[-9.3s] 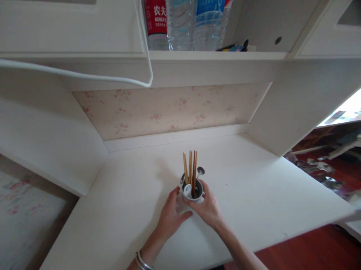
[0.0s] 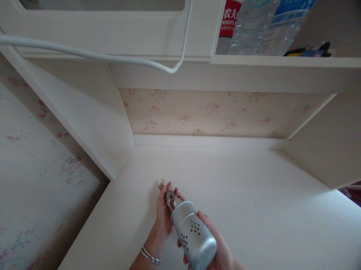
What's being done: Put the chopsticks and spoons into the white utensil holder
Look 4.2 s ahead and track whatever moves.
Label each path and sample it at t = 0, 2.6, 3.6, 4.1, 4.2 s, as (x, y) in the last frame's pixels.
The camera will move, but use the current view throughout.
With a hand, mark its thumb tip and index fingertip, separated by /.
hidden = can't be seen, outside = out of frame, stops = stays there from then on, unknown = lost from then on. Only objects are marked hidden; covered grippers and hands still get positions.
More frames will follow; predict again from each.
white perforated utensil holder: (193, 234) (202, 206) (180, 163) (172, 150) (172, 150)
bunch of chopsticks and spoons: (171, 198) (150, 157) stops
left hand: (169, 185)/(172, 185) (143, 167)/(144, 166) (156, 207)/(157, 207) (159, 207)/(158, 207) (161, 206)/(161, 206)
right hand: (197, 211)/(179, 233) (202, 209)/(205, 199) unknown

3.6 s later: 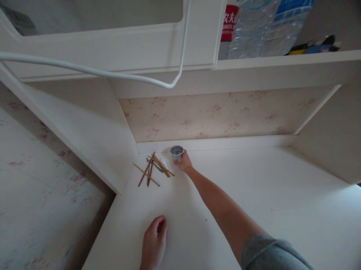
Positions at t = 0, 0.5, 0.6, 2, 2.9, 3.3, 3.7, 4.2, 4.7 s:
white perforated utensil holder: (186, 169) (177, 156) stops
left hand: (167, 220)/(167, 220) (169, 220)/(168, 219) (171, 219)/(171, 218) (199, 214)/(189, 224) stops

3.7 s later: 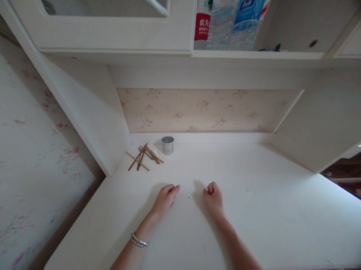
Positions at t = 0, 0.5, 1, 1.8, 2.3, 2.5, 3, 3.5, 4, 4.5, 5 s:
bunch of chopsticks and spoons: (144, 154) (144, 154) (144, 154) (144, 154) (144, 154) (144, 154) (144, 154) (147, 154) (148, 169) (149, 181) (149, 186)
light wooden chopstick: (137, 160) (137, 160) (137, 160) (137, 160) (137, 160) (137, 160) (137, 160) (138, 159) (137, 175) (136, 200) (129, 199)
left hand: (180, 186)/(173, 196) (180, 186)/(173, 196) (180, 186)/(173, 196) (180, 186)/(173, 196) (180, 186)/(173, 196) (181, 186)/(174, 196) (160, 154)/(157, 156) (159, 152)/(153, 149) (156, 170)/(151, 164) (156, 181)/(152, 175) (134, 180)/(135, 179)
right hand: (205, 190)/(209, 194) (207, 190)/(209, 191) (207, 186)/(209, 186) (207, 190)/(206, 189) (206, 190)/(205, 189) (206, 190)/(205, 190) (203, 189)/(201, 191) (203, 188)/(200, 189) (202, 189)/(200, 191) (200, 191)/(197, 190) (171, 156)/(172, 148)

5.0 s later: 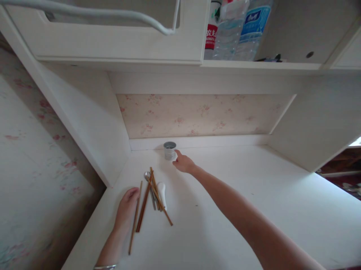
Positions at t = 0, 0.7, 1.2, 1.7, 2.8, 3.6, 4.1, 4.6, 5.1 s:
white perforated utensil holder: (170, 151) (177, 159) (198, 186) stops
light wooden chopstick: (164, 208) (164, 208) (164, 208) (164, 208) (164, 208) (195, 158) (199, 166) (200, 167) (193, 168)
left hand: (138, 191)/(139, 189) (138, 191)/(139, 189) (141, 192)/(140, 190) (142, 192)/(141, 191) (159, 188)/(154, 197) (192, 156)/(188, 160) (198, 165)/(197, 167) (199, 169)/(199, 169) (210, 198)/(193, 173)
right hand: (175, 163)/(175, 154) (182, 161)/(181, 160) (206, 191)/(201, 187) (220, 188)/(218, 185) (218, 186)/(215, 186) (202, 201)/(208, 180) (205, 197)/(207, 182) (206, 197)/(208, 184) (205, 198)/(206, 185)

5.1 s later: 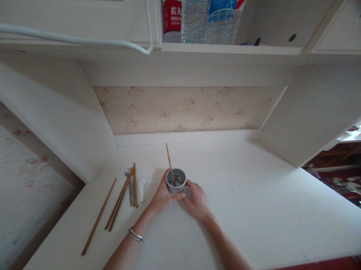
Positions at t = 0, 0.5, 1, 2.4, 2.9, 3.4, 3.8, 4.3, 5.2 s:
light wooden chopstick: (100, 214) (100, 214) (100, 214) (135, 187) (189, 157) (183, 162) (178, 165) stops
right hand: (181, 195)/(184, 181) (179, 198)/(182, 186) (143, 210)/(142, 213) (123, 196)/(134, 176) (189, 153)/(186, 154) (183, 157)/(180, 160) (177, 164)/(175, 167) (178, 164)/(176, 165) (178, 168)/(179, 164)

